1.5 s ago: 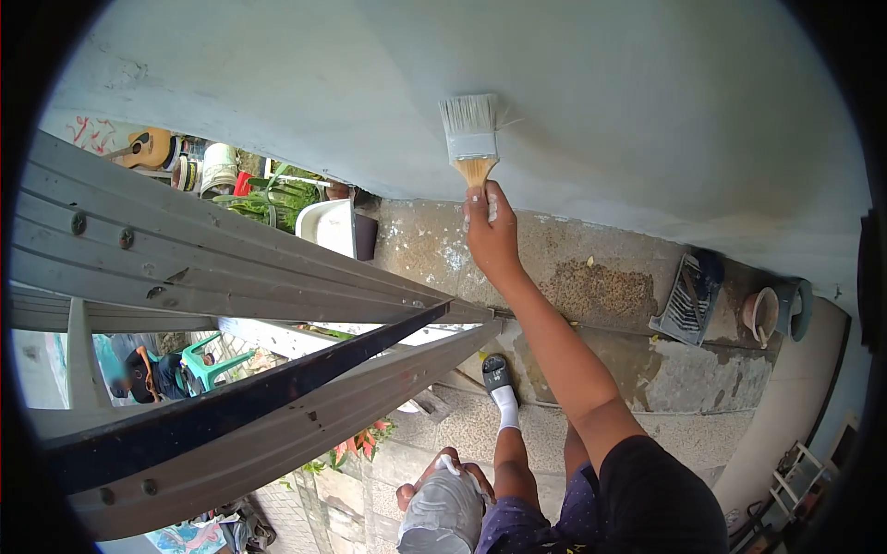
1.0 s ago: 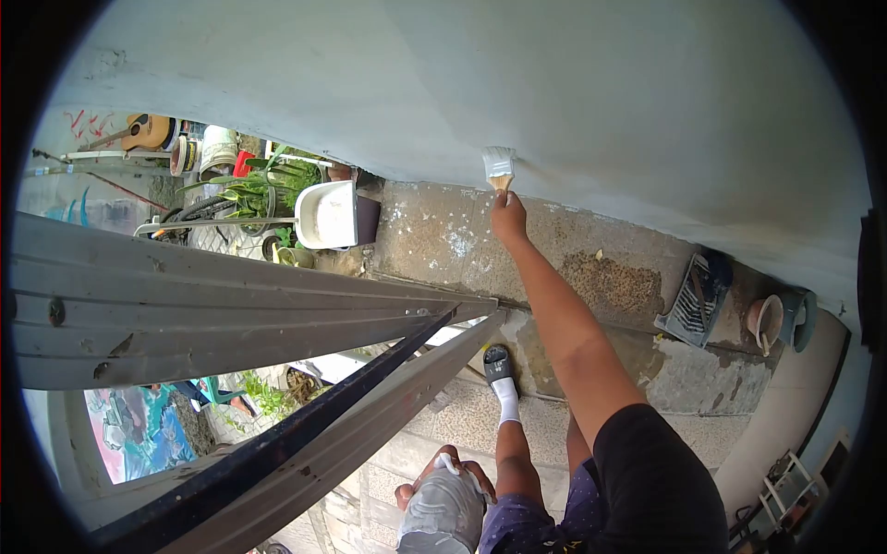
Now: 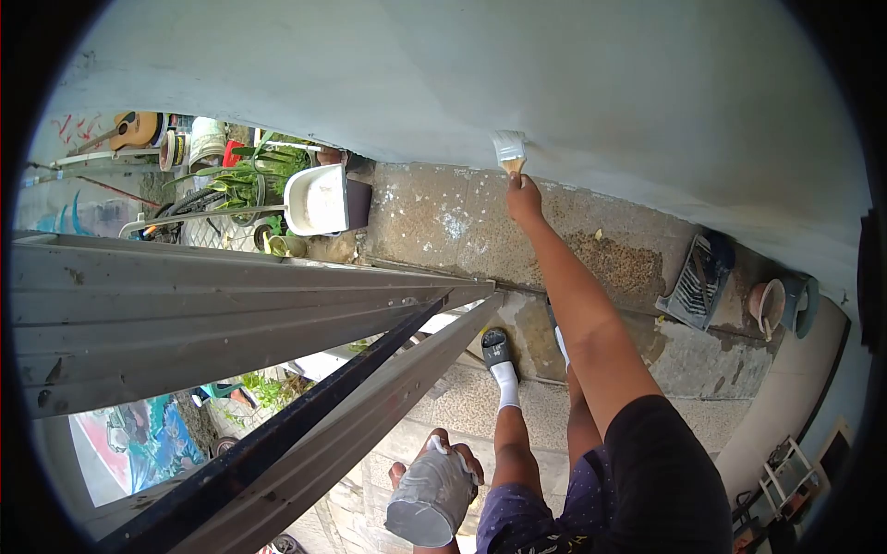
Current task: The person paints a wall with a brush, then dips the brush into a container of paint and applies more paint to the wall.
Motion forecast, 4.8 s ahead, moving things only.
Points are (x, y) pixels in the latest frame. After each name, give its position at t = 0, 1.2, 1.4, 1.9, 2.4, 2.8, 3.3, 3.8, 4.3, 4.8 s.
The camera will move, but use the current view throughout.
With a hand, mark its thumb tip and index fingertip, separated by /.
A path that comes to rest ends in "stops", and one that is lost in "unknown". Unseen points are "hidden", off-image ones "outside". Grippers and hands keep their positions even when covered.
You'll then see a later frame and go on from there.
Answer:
paintbrush with wooden handle and orange tip: (511, 157) (515, 151) (494, 126) (527, 152) (505, 148) (519, 140) (507, 167) (484, 125) (526, 150) (485, 131)
paint-covered cut plastic container: (431, 499) (451, 502) (443, 504) (423, 499) (434, 500) (411, 503) (394, 495) (391, 495) (389, 483) (404, 492)
left hand: (389, 466)/(443, 451) (410, 470)/(463, 453) (436, 468)/(469, 442) (406, 459)/(458, 449) (415, 458)/(461, 447) (408, 458)/(451, 449) (394, 447)/(432, 438) (395, 448)/(431, 441) (401, 435)/(432, 428) (412, 440)/(442, 429)
right hand: (513, 173)/(513, 179) (517, 167)/(519, 179) (504, 166)/(505, 173) (530, 171)/(536, 176) (509, 166)/(506, 180) (518, 161)/(517, 169) (506, 178)/(501, 196) (494, 158)/(493, 168) (527, 167)/(526, 176) (484, 152)/(475, 172)

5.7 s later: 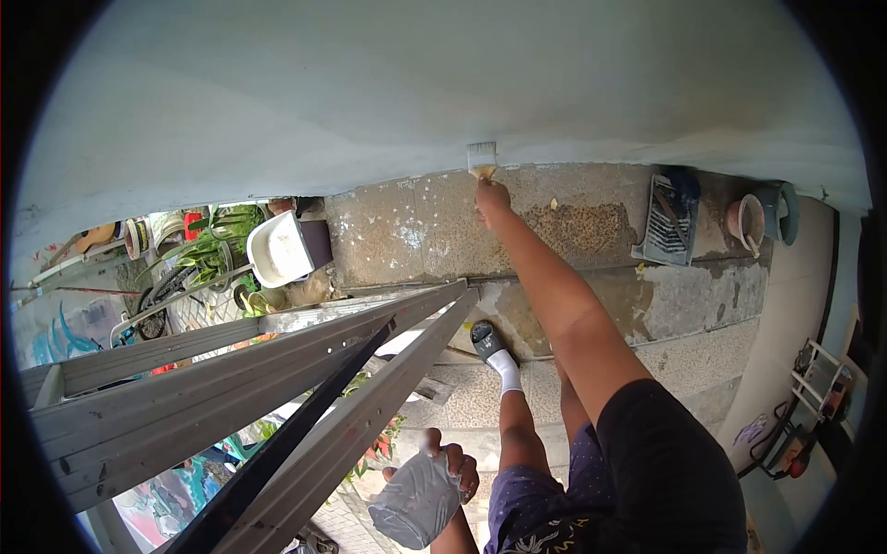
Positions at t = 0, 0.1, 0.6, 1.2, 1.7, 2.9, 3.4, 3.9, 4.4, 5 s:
paintbrush with wooden handle and orange tip: (482, 165) (481, 157) (480, 151) (508, 155) (527, 148) (512, 158) (523, 156) (515, 151) (513, 182) (549, 153)
paint-covered cut plastic container: (416, 501) (417, 501) (426, 498) (435, 510) (460, 488) (463, 473) (460, 480) (453, 467) (453, 473) (455, 484)
left hand: (408, 456)/(429, 441) (414, 454)/(432, 439) (415, 442)/(449, 443) (402, 477)/(442, 458) (427, 461)/(473, 440) (430, 447)/(472, 426) (429, 454)/(473, 434) (419, 439)/(464, 422) (419, 447)/(461, 429) (421, 451)/(467, 435)
right hand: (479, 174)/(472, 190) (484, 171)/(484, 186) (483, 166)/(482, 175) (513, 175)/(508, 190) (528, 161)/(525, 176) (514, 168)/(513, 183) (528, 173)/(528, 192) (516, 166)/(514, 172) (518, 186)/(514, 202) (554, 175)/(544, 184)

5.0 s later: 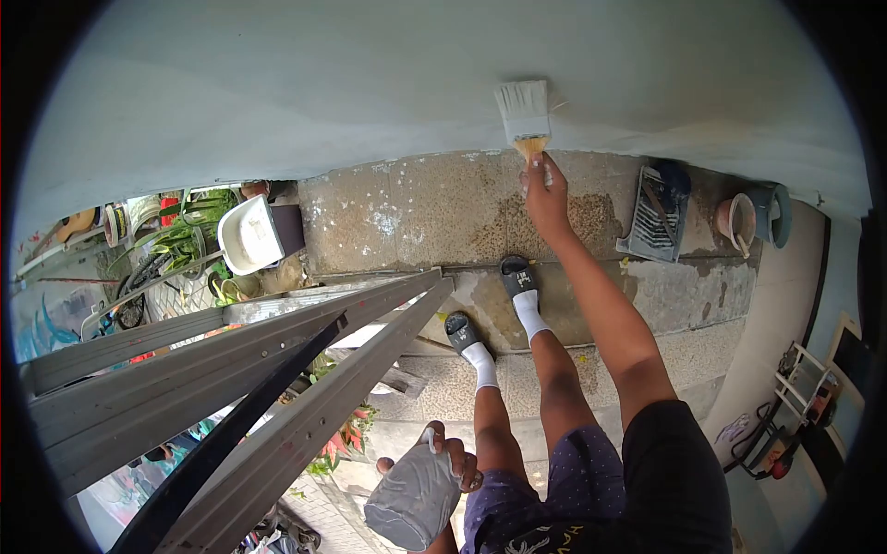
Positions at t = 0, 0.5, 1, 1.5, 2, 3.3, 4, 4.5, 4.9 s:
paintbrush with wooden handle and orange tip: (528, 133) (480, 146) (521, 138) (504, 141) (484, 140) (615, 311) hidden hidden hidden
paint-covered cut plastic container: (413, 499) (410, 488) (423, 491) (432, 484) (434, 485) (431, 537) hidden hidden hidden
left hand: (376, 461)/(426, 446) (381, 448)/(427, 433) (391, 445)/(441, 430) (401, 435)/(448, 421) (401, 431)/(448, 416) (389, 509)/(454, 500) unknown
right hand: (533, 157)/(521, 167) (485, 157)/(480, 172) (526, 154)/(519, 173) (507, 147)/(505, 161) (491, 154)/(493, 175) (608, 340)/(602, 342) unknown

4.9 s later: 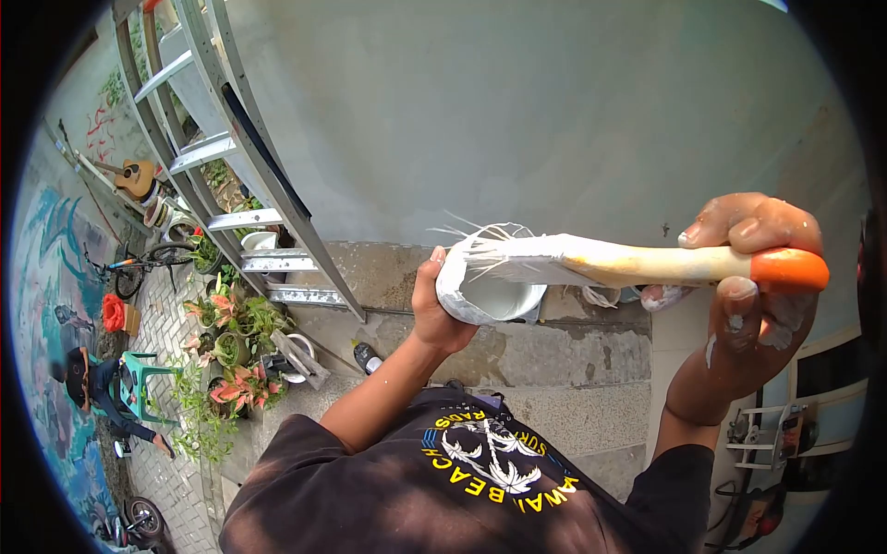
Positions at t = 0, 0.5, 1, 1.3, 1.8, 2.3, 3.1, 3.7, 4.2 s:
paintbrush with wooden handle and orange tip: (603, 263) (588, 262) (563, 250) (569, 231) (584, 194) (562, 172) (599, 162) (613, 147) (599, 162)
paint-covered cut plastic container: (491, 276) (494, 281) (486, 280) (488, 283) (513, 242) (514, 210) (504, 211) (508, 218) (460, 195)
left hand: (438, 251)/(477, 239) (422, 258)/(470, 237) (439, 256)/(489, 239) (444, 259)/(498, 242) (467, 219)/(522, 211) (466, 190)/(517, 182) (463, 184)/(507, 183) (486, 180)/(545, 182) (441, 177)/(492, 183)
right hand: (722, 298)/(735, 235) (666, 256)/(689, 214) (558, 268)/(597, 213) (568, 229)/(586, 201) (595, 212)/(619, 174) (581, 229)/(598, 209) (634, 174)/(672, 143) (633, 172)/(674, 160) (682, 183)/(673, 177)

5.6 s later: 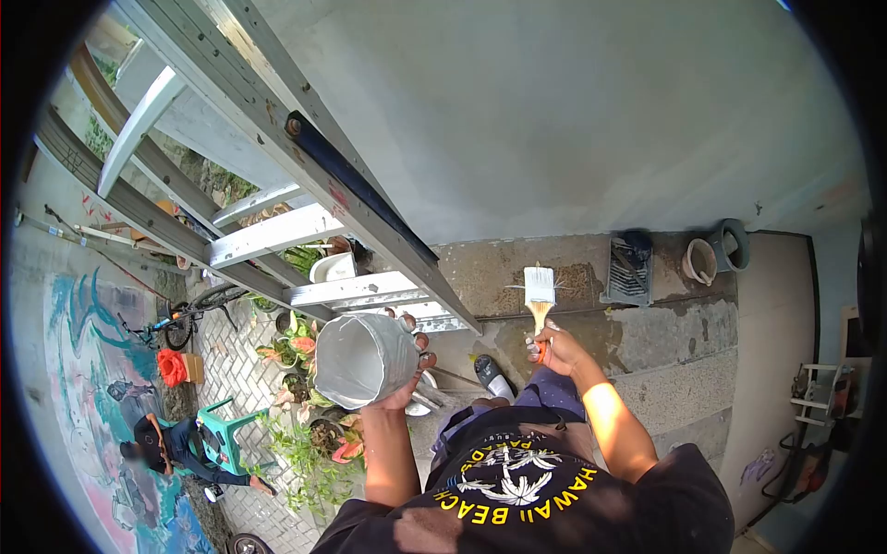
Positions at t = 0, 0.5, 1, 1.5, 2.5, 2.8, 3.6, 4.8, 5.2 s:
paintbrush with wooden handle and orange tip: (539, 306) (524, 269) (498, 249) (435, 223) (427, 198) (438, 221) (442, 195) (457, 193) (454, 219)
paint-covered cut plastic container: (364, 360) (416, 350) (520, 376) (551, 353) (556, 345) (560, 345) (552, 358) (558, 364) (562, 350)
left hand: (348, 343)/(388, 311) (391, 353)/(411, 307) (485, 395)/(489, 357) (531, 373)/(530, 347) (539, 363)/(536, 343) (542, 367)/(536, 342) (535, 377)/(530, 355) (540, 383)/(535, 360) (545, 369)/(542, 347)
right hand: (537, 335)/(535, 322) (526, 291)/(519, 289) (500, 261)/(503, 264) (431, 236)/(433, 241) (423, 208)/(420, 215) (427, 232)/(430, 238) (440, 201)/(440, 205) (458, 195)/(459, 202) (452, 223)/(456, 234)

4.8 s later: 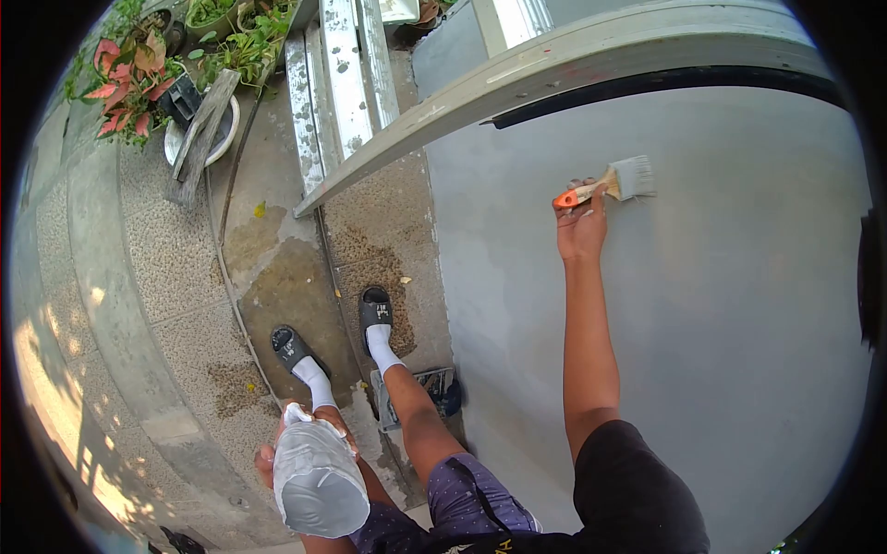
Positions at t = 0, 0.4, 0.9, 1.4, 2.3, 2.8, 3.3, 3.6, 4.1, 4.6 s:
paintbrush with wooden handle and orange tip: (610, 184) (511, 165) (514, 161) (534, 173) (572, 163) (488, 199) (578, 192) (525, 189) (511, 195) (511, 193)
paint-covered cut plastic container: (319, 476) (344, 459) (353, 468) (342, 448) (290, 472) (289, 456) (284, 443) (274, 435) (274, 442) (281, 431)
left hand: (257, 449)/(298, 406) (287, 435)/(326, 398) (288, 442)/(323, 403) (279, 418)/(323, 380) (232, 444)/(270, 406) (241, 429)/(279, 397) (232, 415)/(271, 382) (231, 408)/(274, 380) (226, 410)/(265, 384) (234, 392)/(276, 370)
right hand: (607, 186)/(588, 183) (504, 161)/(483, 166) (516, 158)/(505, 161) (529, 170)/(512, 170) (580, 173)/(587, 172) (499, 210)/(499, 210) (588, 198)/(594, 195) (536, 191)/(539, 189) (521, 198)/(527, 197) (522, 196)/(525, 195)

